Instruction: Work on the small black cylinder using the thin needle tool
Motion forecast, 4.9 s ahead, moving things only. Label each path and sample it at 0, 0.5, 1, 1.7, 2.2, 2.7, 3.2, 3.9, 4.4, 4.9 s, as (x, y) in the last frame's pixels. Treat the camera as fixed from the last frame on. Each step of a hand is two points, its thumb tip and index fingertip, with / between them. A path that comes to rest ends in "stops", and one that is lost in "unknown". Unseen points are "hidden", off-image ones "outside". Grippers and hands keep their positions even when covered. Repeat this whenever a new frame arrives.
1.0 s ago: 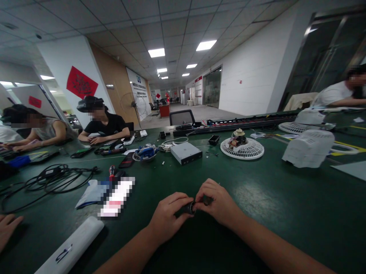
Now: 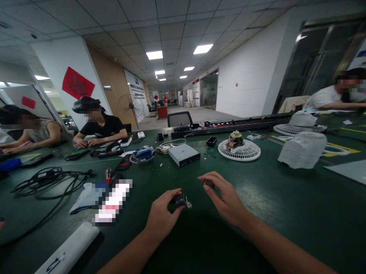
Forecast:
small black cylinder: (180, 199) (176, 201) (179, 203) (183, 209) (184, 210) (182, 206) (183, 206) (177, 204) (180, 199) (179, 199)
thin needle tool with red handle: (208, 183) (213, 186) (218, 190) (213, 187) (213, 188) (213, 188) (212, 187) (218, 185) (221, 195) (224, 211)
small round metal insert: (189, 205) (187, 195) (190, 202) (190, 208) (190, 209) (187, 206) (187, 205) (185, 201) (183, 198) (183, 197)
left hand: (181, 206)/(182, 190) (178, 205)/(181, 194) (180, 208)/(185, 197) (187, 215)/(191, 203) (188, 214)/(191, 203) (187, 212)/(188, 201) (188, 212)/(189, 201) (182, 207)/(184, 195) (182, 206)/(183, 191) (181, 205)/(184, 191)
right hand: (206, 185)/(198, 179) (200, 192)/(193, 190) (194, 204)/(189, 202) (194, 210)/(192, 211) (195, 212)/(189, 214) (196, 211)/(185, 209) (198, 211)/(185, 211) (194, 210)/(182, 199) unknown

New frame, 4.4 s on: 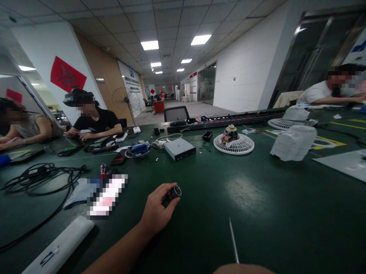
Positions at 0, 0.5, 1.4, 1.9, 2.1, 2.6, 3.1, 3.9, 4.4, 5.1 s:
small black cylinder: (174, 193) (173, 192) (173, 196) (172, 194) (171, 194) (173, 196) (173, 196) (174, 198) (179, 196) (182, 205)
thin needle tool with red handle: (213, 187) (215, 202) (193, 185) (193, 186) (193, 185) (193, 186) (193, 187) (222, 186) (218, 185) (213, 183)
small round metal insert: (178, 191) (177, 191) (179, 194) (178, 192) (177, 191) (179, 193) (183, 196) (187, 194) (189, 193) (188, 204)
left hand: (176, 199)/(178, 185) (176, 198)/(178, 185) (177, 200)/(180, 188) (176, 197)/(178, 184) (175, 196)/(177, 183) (177, 199)/(180, 186) (177, 199)/(180, 187) (171, 203)/(179, 186) (180, 203)/(183, 186) (184, 215)/(189, 198)

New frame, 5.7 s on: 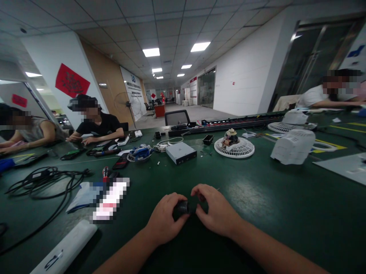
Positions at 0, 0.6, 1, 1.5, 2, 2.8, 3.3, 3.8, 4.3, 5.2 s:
small black cylinder: (182, 207) (172, 197) (175, 199) (175, 199) (177, 199) (173, 197) (180, 202) (182, 208) (183, 209) (182, 211)
thin needle tool with red handle: (217, 191) (200, 185) (197, 191) (198, 190) (196, 191) (218, 187) (216, 186) (212, 186) (212, 186) (218, 187)
small round metal insert: (183, 201) (178, 194) (181, 198) (182, 197) (183, 197) (189, 205) (185, 201) (189, 207) (189, 208) (188, 211)
left hand: (186, 215)/(187, 204) (179, 200)/(174, 194) (180, 203)/(178, 197) (180, 203)/(181, 194) (181, 204)/(181, 194) (178, 200)/(178, 192) (182, 209)/(182, 198) (186, 217)/(186, 203) (186, 216)/(188, 204) (186, 220)/(188, 207)
right hand: (201, 207)/(192, 199) (208, 175)/(203, 180) (202, 182)/(198, 187) (202, 182)/(198, 187) (200, 182)/(197, 187) (193, 202)/(187, 198) (195, 202)/(187, 200) (191, 205)/(188, 208) (192, 208)/(194, 209) (191, 210)/(194, 211)

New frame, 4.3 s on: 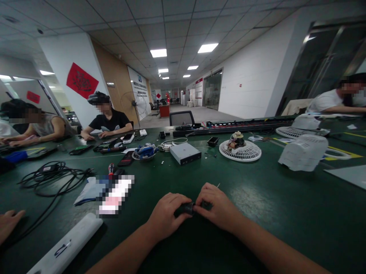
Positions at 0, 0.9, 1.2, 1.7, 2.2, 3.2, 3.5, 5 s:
small black cylinder: (186, 209) (186, 211) (186, 214) (183, 200) (181, 199) (181, 201) (181, 201) (178, 199)
thin needle tool with red handle: (217, 187) (223, 189) (222, 190) (212, 189) (203, 192) stops
small round metal insert: (193, 208) (192, 211) (191, 214) (187, 199) (186, 198) (187, 199) (187, 200) (184, 196)
left hand: (189, 216)/(191, 204) (189, 220)/(192, 207) (187, 217)/(192, 210) (185, 207)/(186, 197) (184, 205)/(184, 195) (184, 206)/(185, 196) (184, 206)/(185, 197) (183, 203)/(183, 194)
right hand: (196, 209)/(198, 210) (195, 210)/(198, 212) (194, 215)/(197, 213) (208, 189)/(200, 184) (207, 184)/(203, 189) (207, 183)/(204, 190) (205, 185)/(202, 191) (204, 182)/(201, 189)

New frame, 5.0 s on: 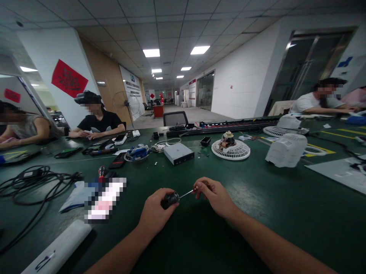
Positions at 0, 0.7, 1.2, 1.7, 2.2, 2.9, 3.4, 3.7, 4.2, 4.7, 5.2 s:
small black cylinder: (170, 199) (170, 199) (169, 199) (173, 201) (172, 202) (179, 209) (182, 217) (182, 216) (172, 200) stops
thin needle tool with red handle: (192, 191) (191, 190) (201, 216) hidden hidden hidden hidden hidden (202, 182) (194, 185) (192, 186)
small round metal insert: (177, 196) (193, 217) hidden hidden hidden (186, 208) (188, 216) (187, 215) (178, 198) stops
left hand: (176, 203)/(176, 194) (176, 203)/(176, 195) (175, 202)/(174, 193) (176, 205)/(177, 196) (177, 206)/(178, 197) (183, 218)/(185, 206) (185, 226)/(188, 213) (184, 224)/(188, 212) (177, 204)/(176, 194) stops
right hand: (196, 181)/(194, 189) (194, 185)/(192, 189) outside/(192, 268) (188, 201)/(199, 205) (198, 193)/(189, 191) (187, 207)/(187, 204) (188, 216)/(189, 213) (188, 215)/(189, 210) (198, 185)/(192, 178) (200, 177)/(198, 177) (197, 180)/(196, 182)

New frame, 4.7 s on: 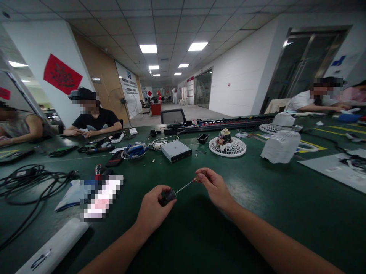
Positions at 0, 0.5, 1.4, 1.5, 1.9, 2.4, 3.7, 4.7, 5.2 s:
small black cylinder: (168, 197) (169, 197) (168, 197) (168, 197) (170, 197) (168, 197) (176, 205) (177, 202) (167, 196)
thin needle tool with red handle: (191, 182) (189, 183) (189, 185) (190, 184) (189, 184) (202, 179) (206, 184) (198, 182) (194, 181)
small round metal insert: (173, 194) (174, 195) (174, 194) (175, 195) (182, 197) (192, 194) (182, 205) (181, 202) (172, 193)
left hand: (174, 200)/(171, 192) (175, 201)/(173, 192) (174, 200)/(172, 191) (174, 200)/(173, 191) (174, 200)/(173, 191) (173, 200)/(172, 191) (180, 212)/(181, 200) (178, 209)/(180, 197) (171, 199)/(169, 185)
right hand: (197, 174)/(195, 173) (194, 177)/(193, 178) (194, 179)/(192, 182) (195, 177)/(193, 182) (194, 179)/(192, 182) (206, 172)/(205, 175) (184, 204)/(182, 203) (192, 193)/(185, 193) (200, 175)/(195, 174)

